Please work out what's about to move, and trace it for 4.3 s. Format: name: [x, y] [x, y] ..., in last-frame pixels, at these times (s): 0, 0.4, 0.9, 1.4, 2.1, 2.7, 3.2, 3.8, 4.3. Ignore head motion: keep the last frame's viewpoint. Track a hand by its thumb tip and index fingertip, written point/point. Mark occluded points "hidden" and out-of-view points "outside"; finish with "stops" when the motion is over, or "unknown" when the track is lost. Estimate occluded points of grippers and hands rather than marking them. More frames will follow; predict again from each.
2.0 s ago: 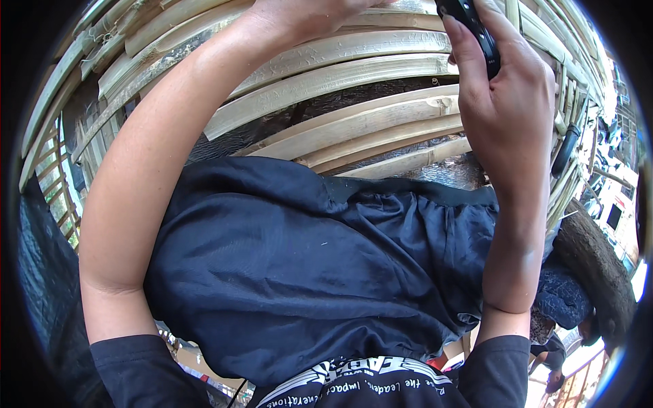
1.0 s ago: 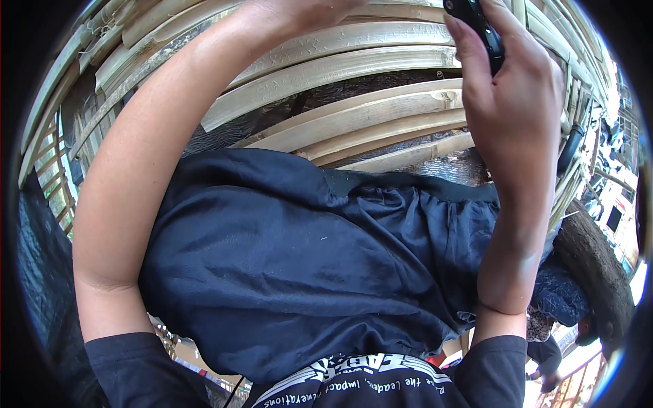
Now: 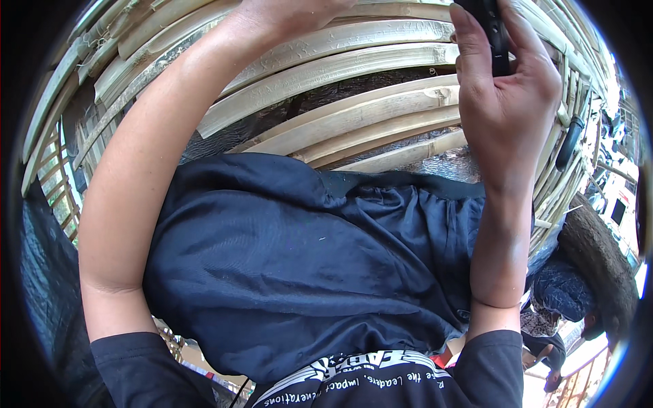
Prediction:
black multi-tool hammer: [488, 18] [464, 21] [464, 28] [470, 35] [492, 47] [500, 43] [493, 41] [458, 26] [477, 31]
right hand: [466, 13]/outside [449, 15]/outside [444, 13]/outside [469, 25]/outside [463, 29]/outside [465, 30]/outside [465, 24]/outside [447, 19]/outside [451, 5]/outside

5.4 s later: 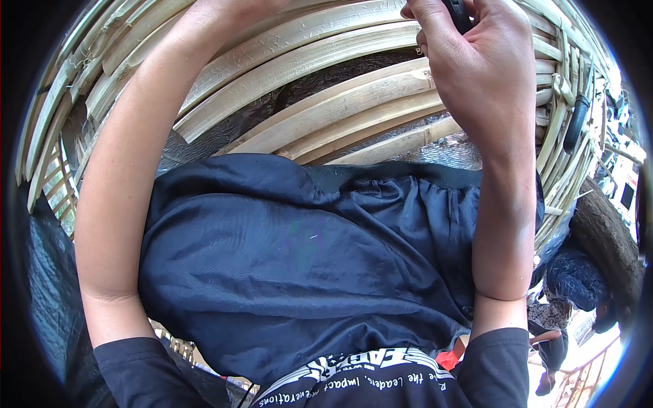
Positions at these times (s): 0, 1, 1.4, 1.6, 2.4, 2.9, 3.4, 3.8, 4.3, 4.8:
black multi-tool hammer: [457, 10] outside outside outside outside outside outside outside [448, 7] outside

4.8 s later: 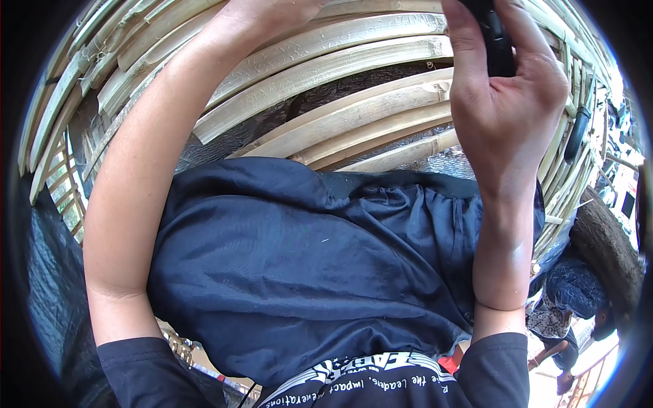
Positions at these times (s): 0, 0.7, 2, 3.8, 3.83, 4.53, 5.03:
black multi-tool hammer: [490, 20] [458, 14] [496, 14] [494, 8] [481, 6] [476, 15] [564, 35]
thin bamboo strip with a nail: [145, 82] [151, 81] [153, 79] [152, 82] [154, 77] [155, 86] [156, 73]
right hand: outside [448, 2]/outside [452, 11]/outside [458, 14]/outside [456, 9]/outside [461, 16]/outside unknown

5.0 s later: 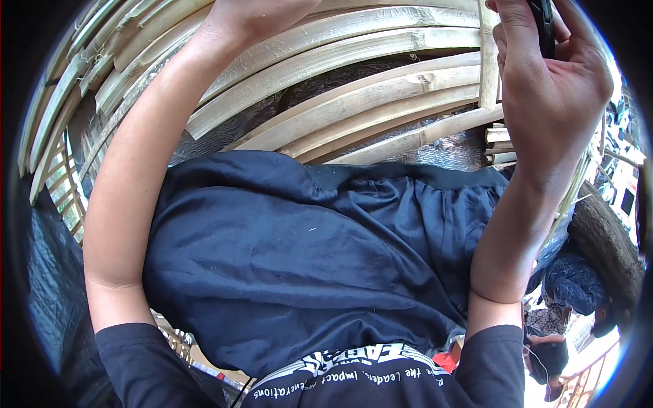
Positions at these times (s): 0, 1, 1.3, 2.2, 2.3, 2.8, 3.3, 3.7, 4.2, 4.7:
black multi-tool hammer: [541, 16] outside outside hidden hidden hidden [601, 235] [560, 150] [544, 144] [538, 139]
thin bamboo strip with a nail: [149, 75] [171, 63] [180, 60] [141, 332] [183, 391] outside [151, 203] [173, 147] [162, 199] [151, 272]
left hand: outside [351, 0]/outside outside outside outside outside outside [306, 36]/[266, 20] [306, 98]/[305, 60] [36, 248]/[418, 104]

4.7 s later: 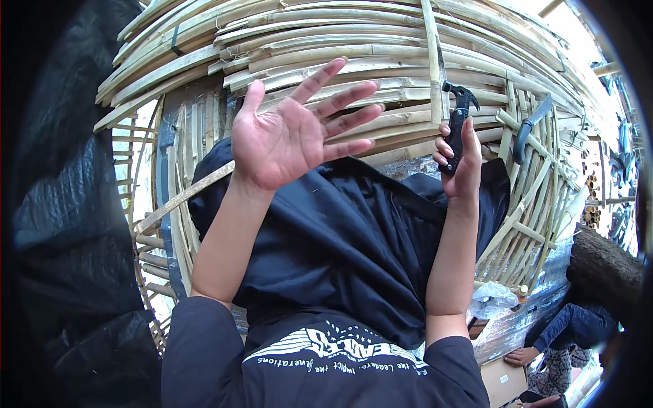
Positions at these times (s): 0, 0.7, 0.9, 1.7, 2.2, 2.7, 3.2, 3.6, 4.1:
black multi-tool hammer: [456, 122] [458, 126] [460, 127] [459, 127] [461, 129] [467, 128] [435, 114] [403, 61] [400, 62]
thin bamboo strip with a nail: [222, 173] [287, 150] [287, 150] [287, 150] [284, 151] [298, 95] [312, 93] stops
left hand: [258, 72]/[348, 63] [181, 260]/[185, 250] [208, 257]/[213, 250] [302, 126]/[297, 114] [338, 163]/[328, 158] [338, 98]/[326, 95] [336, 88]/[326, 90] stops
right hand: [470, 118]/[454, 121] [476, 121]/[455, 122] [478, 120]/[459, 123] [473, 116]/[456, 120] [475, 120]/[458, 122] [483, 124]/[466, 125] [424, 121]/[432, 115] [400, 73]/[410, 57] [396, 76]/[407, 58]

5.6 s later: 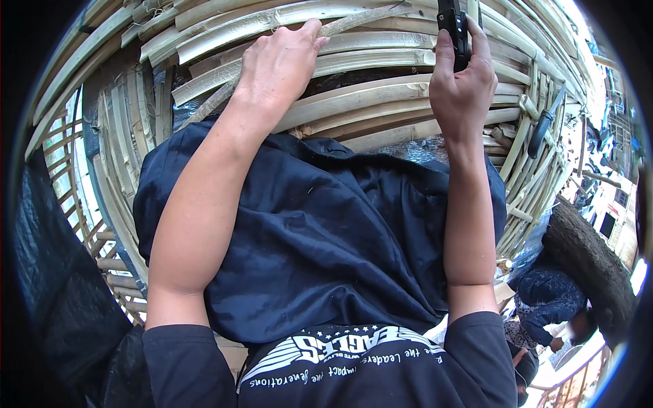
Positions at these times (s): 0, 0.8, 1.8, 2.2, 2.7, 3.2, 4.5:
black multi-tool hammer: [452, 20] [499, 52] [518, 71] [517, 64] [537, 77] [529, 62] [476, 144]
thin bamboo strip with a nail: [281, 49] [298, 62] [279, 48] [297, 104] [280, 100] [279, 103] [341, 108]
left hand: [323, 38]/[309, 35] [325, 72]/[300, 68] [306, 52]/[280, 47] [331, 120]/[310, 90] [331, 115]/[313, 80] [322, 124]/[312, 92] [362, 104]/[368, 69]
right hand: [440, 34]/[457, 20] [489, 29]/[488, 31] [500, 44]/[514, 53] [500, 40]/[511, 55] [528, 55]/[527, 64] [518, 51]/[521, 57] [426, 153]/[440, 114]

